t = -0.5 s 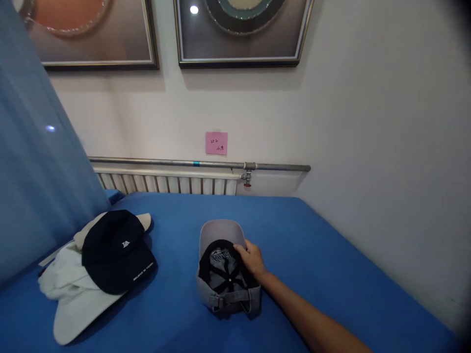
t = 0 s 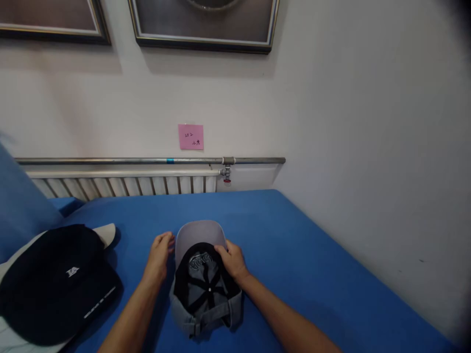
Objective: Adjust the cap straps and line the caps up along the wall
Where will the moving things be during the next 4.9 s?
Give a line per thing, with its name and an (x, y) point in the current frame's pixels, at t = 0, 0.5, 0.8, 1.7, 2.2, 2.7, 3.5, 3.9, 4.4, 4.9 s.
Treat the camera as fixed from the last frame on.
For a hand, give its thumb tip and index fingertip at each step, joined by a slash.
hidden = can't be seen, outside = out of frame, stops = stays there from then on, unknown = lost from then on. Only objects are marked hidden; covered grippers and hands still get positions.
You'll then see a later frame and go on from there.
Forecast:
left hand: (172, 234)/(173, 235) (185, 238)/(186, 238) (185, 238)/(186, 240) (176, 238)/(180, 236) (177, 235)/(181, 234) (176, 238)/(181, 236) (180, 235)/(194, 240) (181, 236)/(196, 242) (181, 240)/(195, 247) (190, 259)/(196, 255)
right hand: (217, 246)/(216, 252) (217, 239)/(217, 251) (219, 237)/(216, 245) (222, 234)/(216, 243) (222, 234)/(220, 244) (222, 233)/(222, 246) (222, 234)/(224, 248) (223, 233)/(224, 246) (223, 233)/(227, 245) (217, 242)/(219, 246)

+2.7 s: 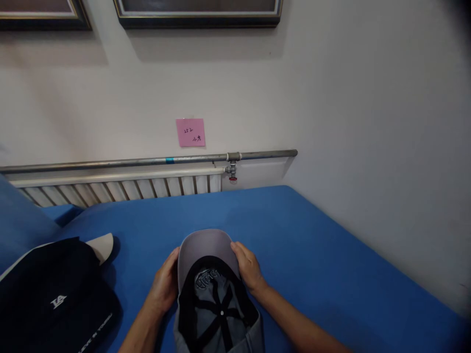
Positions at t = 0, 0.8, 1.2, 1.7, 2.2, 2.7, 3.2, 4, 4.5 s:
left hand: (180, 249)/(185, 246) (183, 247)/(200, 251) (184, 249)/(202, 253) (184, 254)/(202, 259) (197, 278)/(204, 268) (197, 284)/(203, 274) unknown
right hand: (233, 242)/(234, 257) (233, 243)/(236, 259) (234, 241)/(236, 257) (234, 241)/(239, 256) (227, 252)/(229, 256) (225, 254)/(222, 250) (224, 256)/(220, 250) (223, 257)/(219, 250) (218, 263)/(217, 247)

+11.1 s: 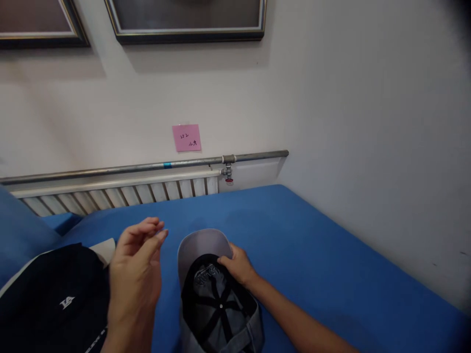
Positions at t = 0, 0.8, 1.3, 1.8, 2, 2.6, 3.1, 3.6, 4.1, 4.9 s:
left hand: (164, 236)/(150, 231) (170, 256)/(161, 254) (171, 259)/(164, 254) (171, 263)/(163, 255) (170, 264)/(163, 255) (171, 259)/(164, 254) (171, 259)/(164, 255) (170, 261)/(163, 256) (172, 258)/(166, 253) (172, 259)/(168, 250)

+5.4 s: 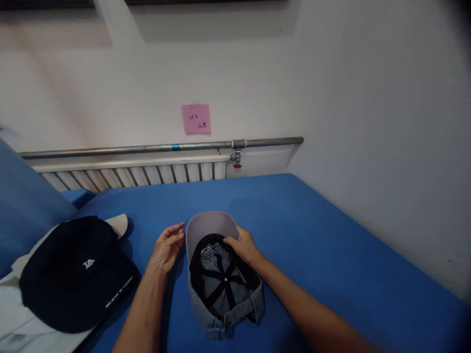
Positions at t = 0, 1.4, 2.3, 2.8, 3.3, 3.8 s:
gray baseball cap: (222, 273) (222, 273) (223, 273) (225, 272) (224, 273) (224, 249)
left hand: (183, 234)/(178, 227) (176, 233)/(171, 232) (178, 236)/(171, 236) (195, 236)/(199, 233) (199, 248)/(203, 240) (173, 226)/(181, 225)
right hand: (226, 237)/(223, 232) (226, 238)/(223, 232) (226, 238)/(223, 232) (230, 228)/(227, 230) (236, 229)/(235, 234) (250, 217)/(252, 225)

